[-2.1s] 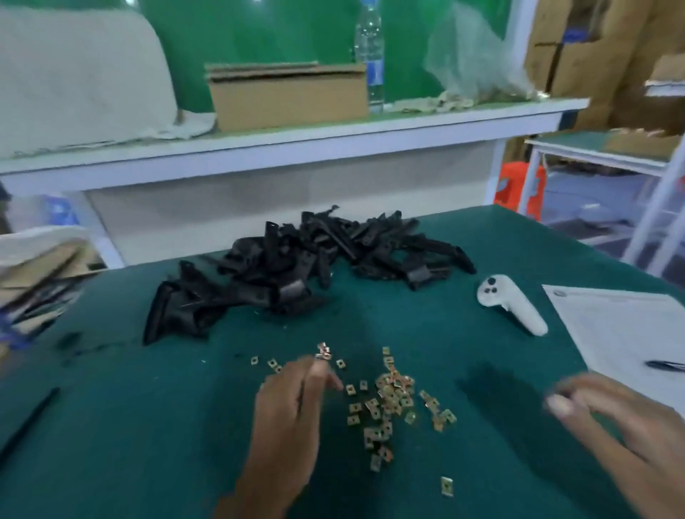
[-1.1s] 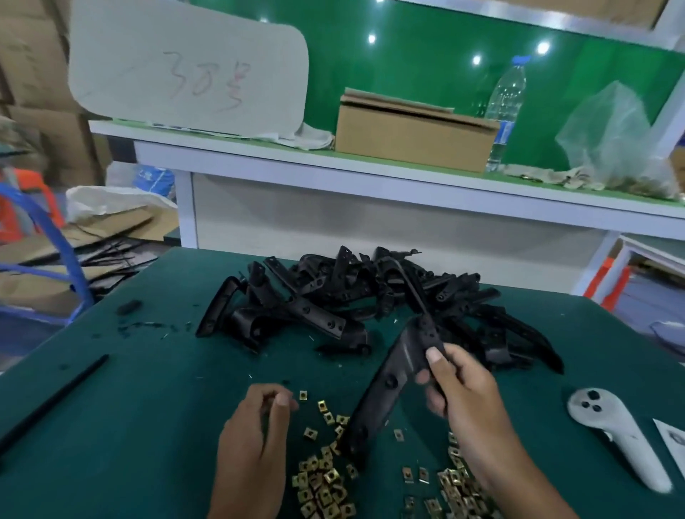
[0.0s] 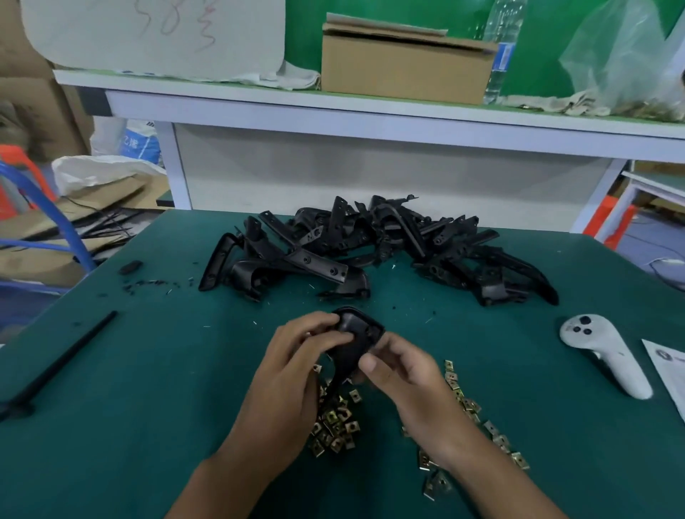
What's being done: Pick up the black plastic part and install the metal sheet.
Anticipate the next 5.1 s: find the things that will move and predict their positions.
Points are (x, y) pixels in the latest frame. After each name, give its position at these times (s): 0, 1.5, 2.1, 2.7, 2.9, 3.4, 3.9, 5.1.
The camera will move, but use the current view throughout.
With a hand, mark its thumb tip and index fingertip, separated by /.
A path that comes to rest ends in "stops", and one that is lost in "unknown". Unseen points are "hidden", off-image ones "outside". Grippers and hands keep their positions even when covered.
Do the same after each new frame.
black plastic part: (348, 348) (364, 431) (368, 435) (365, 449) (364, 450) (363, 453) (355, 436) (351, 431)
brass metal clip: hidden (396, 354) (394, 349) (385, 390) (383, 393) (382, 400) (363, 383) (362, 378)
brass metal clip: hidden hidden hidden hidden hidden hidden (407, 363) (388, 367)
left hand: (313, 361)/(346, 333) (382, 414)/(364, 388) (382, 407)/(364, 379) (393, 429)/(372, 386) (392, 430)/(371, 386) (393, 428)/(378, 375) (373, 403)/(370, 374) (374, 399)/(374, 370)
right hand: (354, 357)/(352, 359) (398, 351)/(386, 345) (396, 354)/(380, 341) (383, 373)/(385, 387) (381, 379)/(384, 389) (377, 381)/(382, 397) (405, 350)/(407, 356) (394, 368)/(384, 359)

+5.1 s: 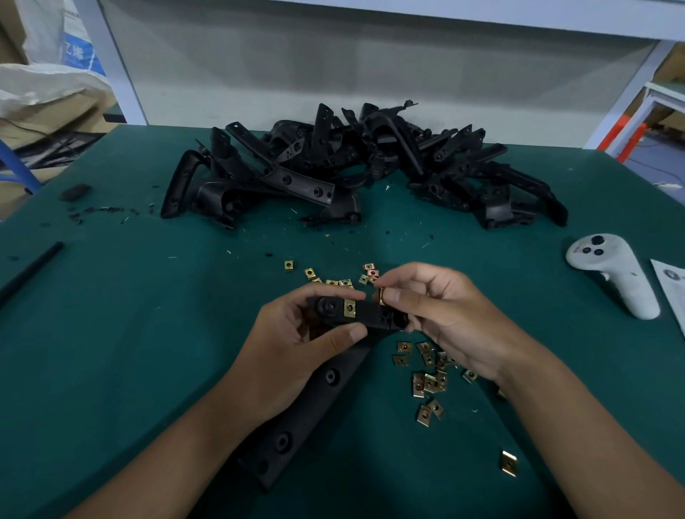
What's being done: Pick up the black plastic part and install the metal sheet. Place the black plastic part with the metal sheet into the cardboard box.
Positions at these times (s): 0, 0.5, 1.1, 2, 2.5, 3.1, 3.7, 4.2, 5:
black plastic part: (332, 375) (330, 371) (330, 362) (358, 361) outside hidden hidden hidden hidden
black plastic part: (296, 184) (296, 184) (296, 184) (296, 184) (296, 184) (296, 184) (296, 184) (295, 183) (293, 258)
brass metal clip: (350, 308) (344, 302) (331, 290) (343, 291) outside hidden hidden hidden hidden
brass metal clip: (381, 295) (378, 296) (377, 282) (386, 281) outside hidden hidden hidden hidden
left hand: (363, 331)/(364, 299) (360, 318)/(356, 289) (357, 309)/(348, 276) (359, 312)/(354, 283) outside outside (260, 270)/(284, 311) (257, 266)/(284, 306) (223, 228)/(292, 230)
right hand: (388, 296)/(376, 287) (385, 289)/(369, 285) (371, 311)/(370, 269) (384, 297)/(380, 265) outside outside (407, 326)/(412, 326) (316, 187)/(336, 171) (379, 266)/(372, 261)

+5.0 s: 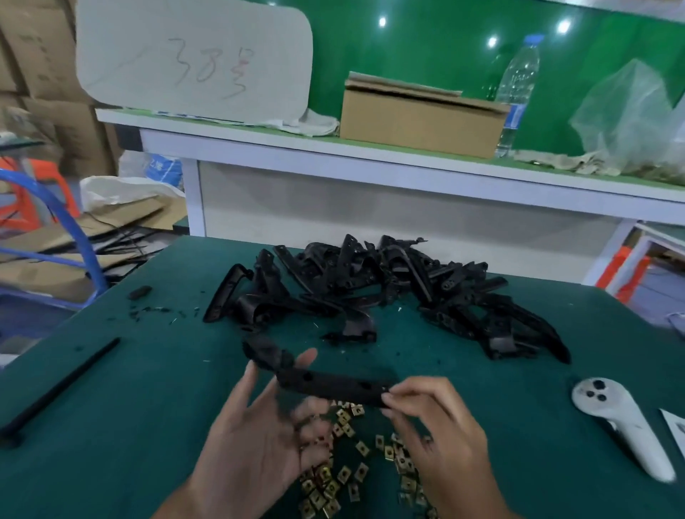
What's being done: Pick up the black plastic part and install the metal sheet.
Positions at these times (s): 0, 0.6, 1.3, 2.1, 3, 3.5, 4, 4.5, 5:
black plastic part: (316, 383) (292, 416) (316, 454) (360, 506) outside outside (352, 504) (323, 461) (321, 458)
brass metal clip: hidden hidden hidden (393, 401) (377, 446) (381, 453) (365, 429) (312, 383) (311, 390)
left hand: (265, 354)/(317, 355) (307, 390)/(307, 387) (320, 413)/(344, 420) (365, 456)/(384, 445) (387, 490)/(390, 479) (387, 490)/(392, 475) (373, 465)/(372, 423) (322, 406)/(322, 375) (321, 405)/(326, 388)
right hand: (388, 401)/(382, 395) (350, 450)/(347, 423) (368, 433)/(372, 437) (400, 403)/(391, 394) (377, 440)/(370, 433) (377, 442)/(375, 437) (396, 413)/(364, 406) (380, 435)/(372, 410) (369, 441)/(350, 415)

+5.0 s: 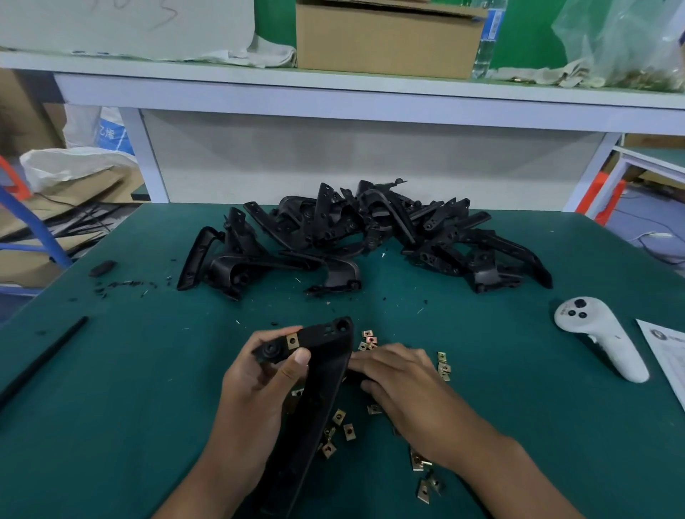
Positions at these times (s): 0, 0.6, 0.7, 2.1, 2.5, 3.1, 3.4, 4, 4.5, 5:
black plastic part: (310, 405) (312, 409) (307, 414) (333, 469) (332, 473) (327, 466) (328, 469) (328, 446) (333, 446) (323, 437)
brass metal clip: (292, 341) (287, 348) (276, 356) (327, 401) (328, 403) (322, 394) (325, 400) (317, 373) (318, 376) (316, 371)
brass metal clip: hidden (387, 357) (384, 355) (370, 387) (365, 390) (364, 383) (368, 392) (357, 354) (357, 366) (356, 367)
left hand: (305, 355)/(309, 338) (319, 366)/(319, 335) (325, 365)/(328, 343) (380, 431)/(364, 418) (379, 429)/(363, 414) (372, 418)/(357, 405) (379, 432)/(362, 405) (351, 388)/(344, 347) (352, 392)/(345, 358) (345, 393)/(333, 363)
right hand: (360, 383)/(339, 361) (390, 348)/(375, 341) (389, 347)/(375, 337) (372, 375)/(362, 376) (362, 374)/(358, 381) (366, 369)/(360, 375) (369, 369)/(360, 378) (362, 371)/(351, 338) (363, 366)/(349, 350) (352, 383)/(348, 352)

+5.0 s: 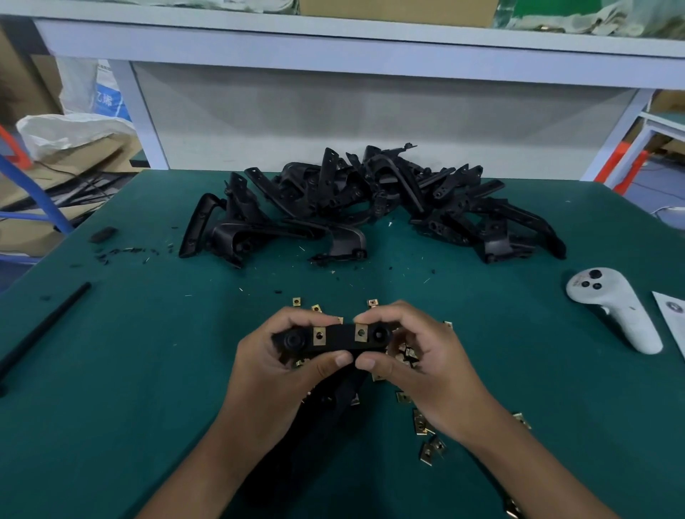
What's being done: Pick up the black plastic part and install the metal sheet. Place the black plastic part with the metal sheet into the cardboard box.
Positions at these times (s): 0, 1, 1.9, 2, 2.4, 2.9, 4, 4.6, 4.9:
black plastic part: (326, 401) (344, 395) hidden hidden hidden hidden hidden hidden hidden
black plastic part: (346, 241) (346, 241) (346, 241) (346, 241) (346, 241) (342, 238) (370, 405) (364, 413) (365, 413)
brass metal clip: hidden hidden hidden hidden hidden hidden hidden (412, 317) (421, 307)
right hand: (357, 349)/(353, 318) (361, 331)/(356, 311) unknown

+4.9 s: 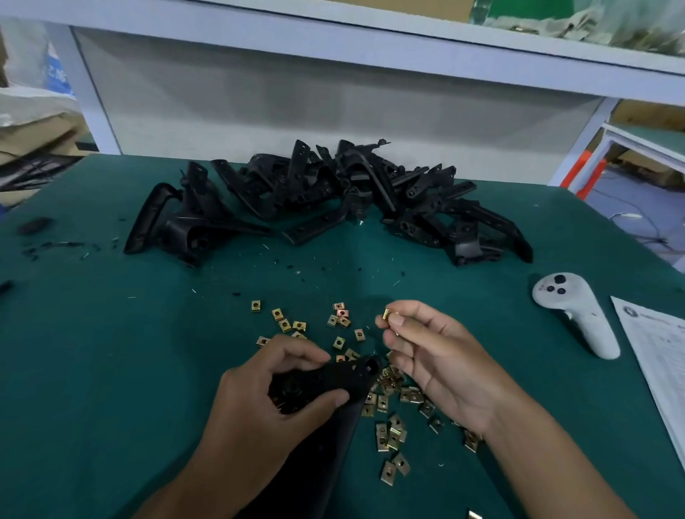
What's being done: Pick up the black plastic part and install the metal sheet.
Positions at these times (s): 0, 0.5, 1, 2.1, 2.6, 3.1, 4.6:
black plastic part: (321, 433) (319, 438) (320, 441) (323, 453) (323, 457) (320, 447) (315, 428)
brass metal clip: (386, 315) (382, 317) (394, 305) (350, 367) (352, 373) (341, 378) (326, 366)
left hand: (346, 399)/(328, 360) (333, 398)/(327, 356) (335, 397)/(327, 353) (356, 420)/(338, 367) (358, 421)/(346, 355) (349, 406)/(344, 362) (338, 385)/(332, 354)
right hand: (389, 322)/(382, 309) (387, 328)/(379, 318) (390, 313)/(380, 296) (356, 361)/(348, 358) (359, 371)/(349, 363) (370, 351)/(367, 335) (371, 351)/(360, 344)

